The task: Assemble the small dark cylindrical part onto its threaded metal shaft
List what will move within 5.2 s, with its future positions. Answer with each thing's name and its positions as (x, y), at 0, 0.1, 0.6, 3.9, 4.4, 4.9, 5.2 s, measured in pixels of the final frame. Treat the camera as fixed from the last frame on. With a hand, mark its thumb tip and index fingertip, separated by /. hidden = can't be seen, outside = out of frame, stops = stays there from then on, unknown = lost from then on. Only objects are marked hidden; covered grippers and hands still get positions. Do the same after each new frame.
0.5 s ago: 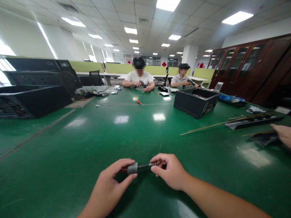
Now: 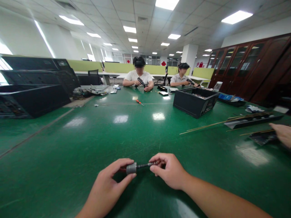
small silver motor with dark threaded shaft: hidden hidden hidden hidden hidden (114, 183) (143, 168)
right hand: (150, 169)/(148, 165) (150, 169)/(148, 165) (151, 169)/(149, 164) (151, 210)/(141, 198) (152, 213)/(141, 199) (148, 186)/(143, 168) (154, 176)/(147, 158)

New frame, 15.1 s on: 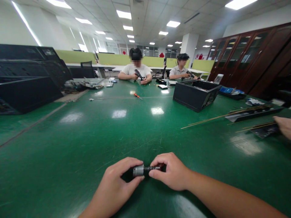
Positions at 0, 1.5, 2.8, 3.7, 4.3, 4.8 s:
small silver motor with dark threaded shaft: (144, 171) (142, 166) (140, 166) (138, 165) (137, 164) (137, 164)
left hand: (140, 174)/(143, 166) (138, 171)/(141, 163) (138, 171)/(140, 163) (136, 170)/(138, 162) (135, 169)/(137, 161) (135, 169)/(136, 160)
right hand: (150, 174)/(150, 174) (150, 170)/(151, 168) (152, 168)/(152, 167) (153, 166)/(153, 166) stops

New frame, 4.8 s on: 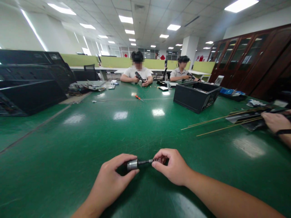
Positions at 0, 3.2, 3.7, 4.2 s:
right hand: (153, 165)/(154, 164) (152, 208)/(142, 198) (151, 212)/(141, 198) (149, 179)/(144, 167)

